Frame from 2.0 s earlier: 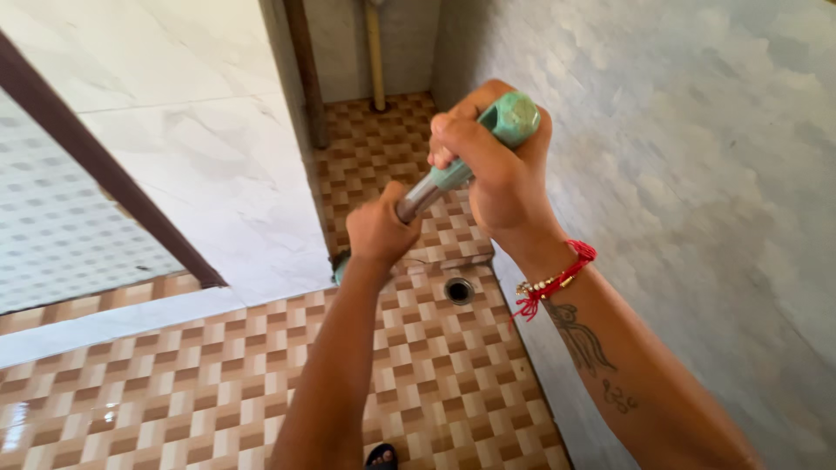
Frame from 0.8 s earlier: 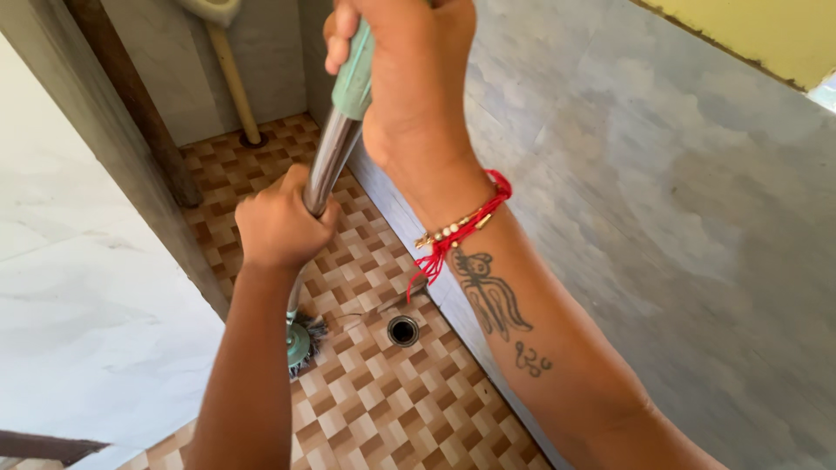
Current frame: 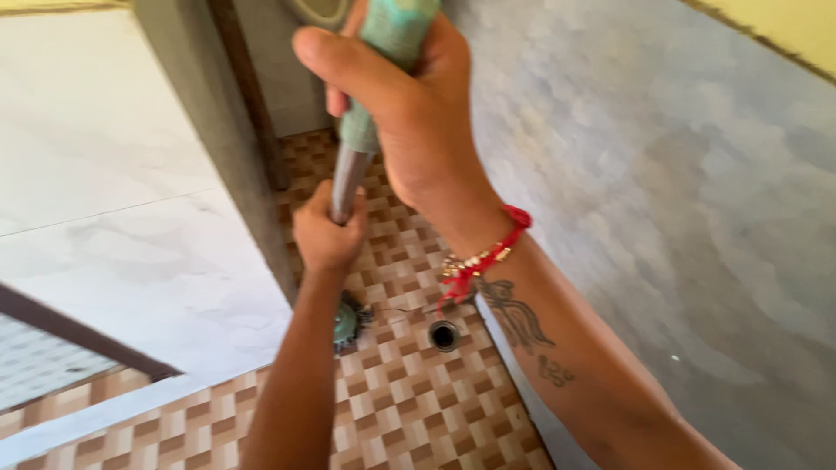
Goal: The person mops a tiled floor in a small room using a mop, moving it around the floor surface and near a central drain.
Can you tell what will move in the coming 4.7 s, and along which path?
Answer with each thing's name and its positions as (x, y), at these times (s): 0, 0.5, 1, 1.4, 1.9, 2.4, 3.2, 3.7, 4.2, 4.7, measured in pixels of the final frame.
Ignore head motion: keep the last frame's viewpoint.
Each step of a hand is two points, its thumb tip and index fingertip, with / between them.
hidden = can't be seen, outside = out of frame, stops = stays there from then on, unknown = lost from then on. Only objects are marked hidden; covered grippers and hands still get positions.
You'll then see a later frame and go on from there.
mop with green grip and metal pole: (342, 209) (388, 208) (387, 244) (365, 218) (354, 213) (339, 315) (391, 238) (409, 262) (436, 264) (463, 222)
left hand: (359, 191)/(350, 197) (394, 206)/(376, 201) (364, 237)/(352, 232) (373, 221)/(362, 210) (371, 206)/(362, 206) (324, 267)/(335, 262) (416, 233)/(415, 223) (439, 255)/(416, 230) (456, 245)/(454, 235) (484, 213)/(481, 201)
right hand: (321, 47)/(355, 90) (431, 73)/(448, 92) (378, 227)/(390, 243) (388, 181)/(393, 191) (348, 45)/(377, 64) (283, 327)/(319, 335) (354, 162)/(379, 181) (381, 225)/(404, 240) (394, 256)/(415, 268) (469, 181)/(484, 193)

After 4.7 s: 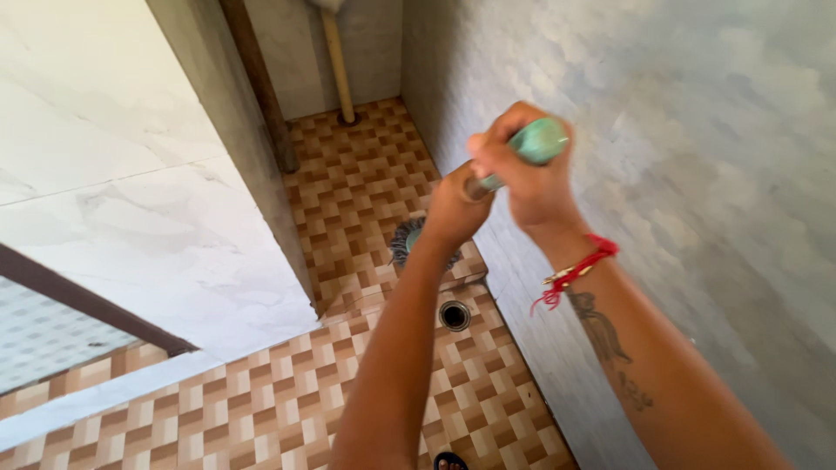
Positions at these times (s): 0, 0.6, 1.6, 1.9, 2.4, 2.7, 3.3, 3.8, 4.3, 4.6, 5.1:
mop with green grip and metal pole: (475, 189) (469, 210) (500, 199) (515, 240) (529, 201) (503, 234) (482, 253) (401, 247) (348, 218) (346, 246) (352, 256)
left hand: (496, 182)/(493, 170) (499, 205)/(490, 201) (525, 189)/(525, 176) (514, 228)/(504, 224) (549, 191)/(540, 187) (533, 215)/(529, 203) (501, 237)/(489, 224) (434, 236)/(418, 231) (384, 213)/(366, 211) (383, 235)/(365, 230) (391, 233)/(376, 220)
right hand: (484, 142)/(499, 154) (472, 191)/(487, 203) (507, 150)/(524, 171) (493, 230)/(514, 241) (551, 153)/(569, 173) (504, 202)/(525, 213) (501, 226)/(503, 224) (364, 203)/(390, 199) (319, 141)/(343, 152) (316, 181)/(344, 203) (311, 170)/(347, 205)

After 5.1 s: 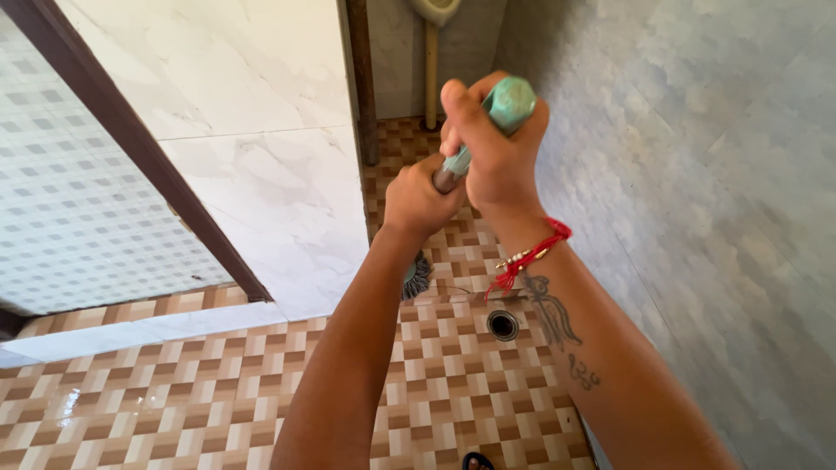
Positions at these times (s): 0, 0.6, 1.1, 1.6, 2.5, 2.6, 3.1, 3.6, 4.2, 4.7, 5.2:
mop with green grip and metal pole: (444, 180) (419, 229) (424, 182) (445, 182) (455, 138) (445, 128) (407, 117) (416, 143) (436, 127) (460, 126) (477, 128)
left hand: (468, 180)/(456, 171) (425, 226)/(416, 217) (448, 183)/(438, 176) (464, 182)/(452, 176) (464, 146)/(459, 136) (456, 140)/(448, 134) (421, 135)/(417, 124) (435, 158)/(421, 150) (445, 151)/(436, 139) (465, 147)/(454, 135) (482, 156)/(475, 147)
right hand: (453, 87)/(466, 119) (381, 217)/(397, 228) (421, 116)/(433, 110) (475, 123)/(474, 137) (480, 74)/(482, 98) (467, 70)/(470, 92) (417, 90)/(416, 102) (423, 128)/(422, 140) (466, 71)/(462, 95) (500, 66)/(495, 92) (570, 37)/(540, 76)

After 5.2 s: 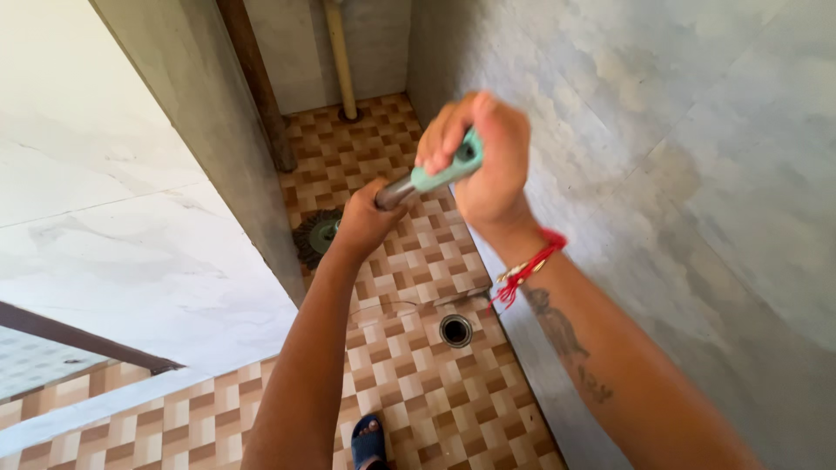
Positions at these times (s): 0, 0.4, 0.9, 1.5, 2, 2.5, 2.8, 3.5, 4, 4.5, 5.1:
mop with green grip and metal pole: (389, 197) (379, 207) (389, 183) (432, 190) (429, 199) (481, 187) (500, 194) (548, 185) (521, 220) (588, 187) (527, 222)
left hand: (408, 208)/(397, 197) (403, 215)/(382, 198) (412, 178)/(403, 173) (461, 180)/(440, 192) (446, 190)/(435, 192) (505, 179)/(484, 192) (517, 186)/(502, 183) (552, 190)/(540, 170) (522, 219)/(517, 202) (579, 193)/(571, 184) (526, 221)/(513, 214)
right hand: (492, 100)/(457, 152) (430, 113)/(425, 165) outside/(398, 67) (467, 20)/(474, 84) (440, 91)/(456, 136) (565, 0)/(549, 52) (616, 6)/(591, 54) (690, 27)/(661, 80) (620, 175)/(606, 202) (777, 25)/(749, 78) (617, 189)/(603, 211)

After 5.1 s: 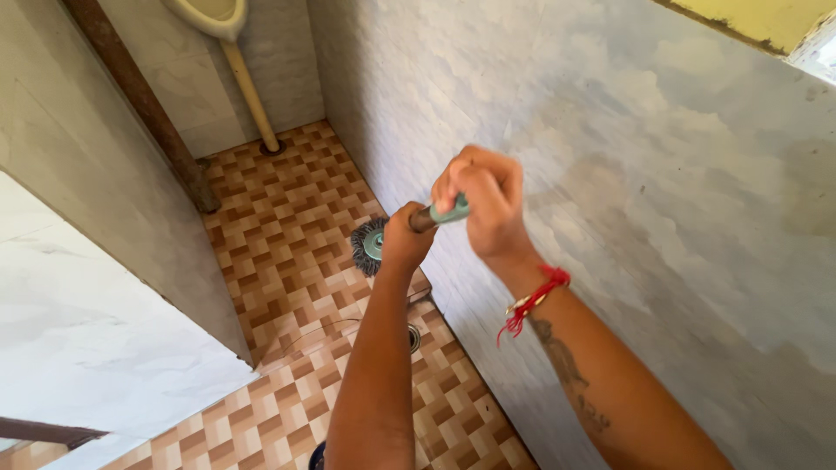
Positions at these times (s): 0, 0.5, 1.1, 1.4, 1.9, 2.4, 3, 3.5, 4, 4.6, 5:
mop with green grip and metal pole: (422, 219) (433, 182) (436, 166) (447, 164) (448, 192) (497, 201) (472, 186) (445, 192) (469, 215) (470, 215) (481, 213)
left hand: (439, 220)/(427, 215) (445, 194)/(437, 190) (445, 173)/(439, 172) (454, 176)/(445, 175) (449, 195)/(441, 188) (497, 206)/(482, 208) (466, 194)/(455, 197) (446, 199)/(434, 194) (470, 215)/(453, 214) (464, 213)/(458, 209) (470, 214)/(464, 213)
right hand: (464, 174)/(457, 196) (477, 84)/(473, 115) (478, 74)/(478, 103) (497, 40)/(498, 77) (495, 138)/(493, 162) (588, 103)/(586, 136) (556, 96)/(547, 123) (514, 146)/(508, 168) (561, 152)/(553, 181) (545, 186)/(546, 211) (554, 195)/(555, 217)

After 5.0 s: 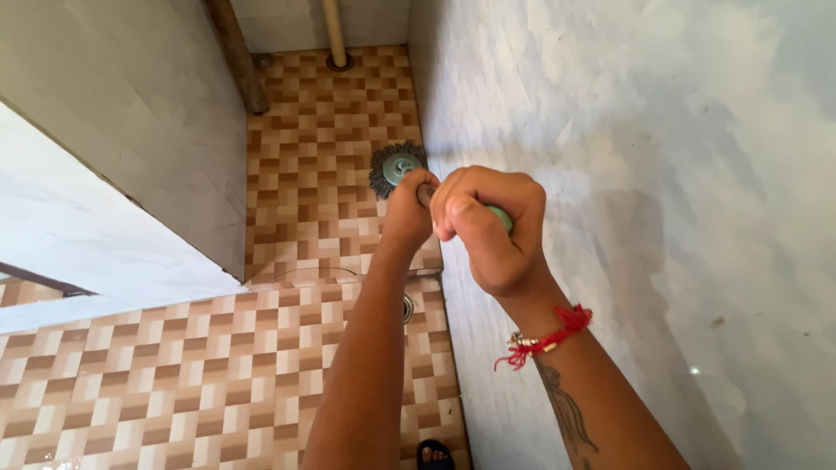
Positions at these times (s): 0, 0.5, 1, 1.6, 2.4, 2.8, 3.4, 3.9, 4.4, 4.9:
mop with green grip and metal pole: (426, 195) (438, 168) (444, 188) (403, 162) (412, 170) (432, 179) (384, 208) (410, 184) (391, 196) (427, 213)
left hand: (441, 191)/(437, 188) (455, 164)/(439, 162) (439, 181)/(426, 169) (426, 174)/(408, 161) (423, 186)/(410, 177) (435, 194)/(420, 185) (389, 211)/(384, 201) (421, 184)/(417, 177) (408, 197)/(399, 187) (437, 210)/(432, 205)
right hand: (462, 201)/(460, 229) (516, 76)/(492, 139) (477, 140)/(465, 186) (454, 152)/(450, 177) (528, 57)/(526, 94) (556, 93)/(558, 131) (464, 173)/(471, 206) (557, 27)/(562, 81) (461, 82)/(475, 133) (514, 114)/(516, 174)

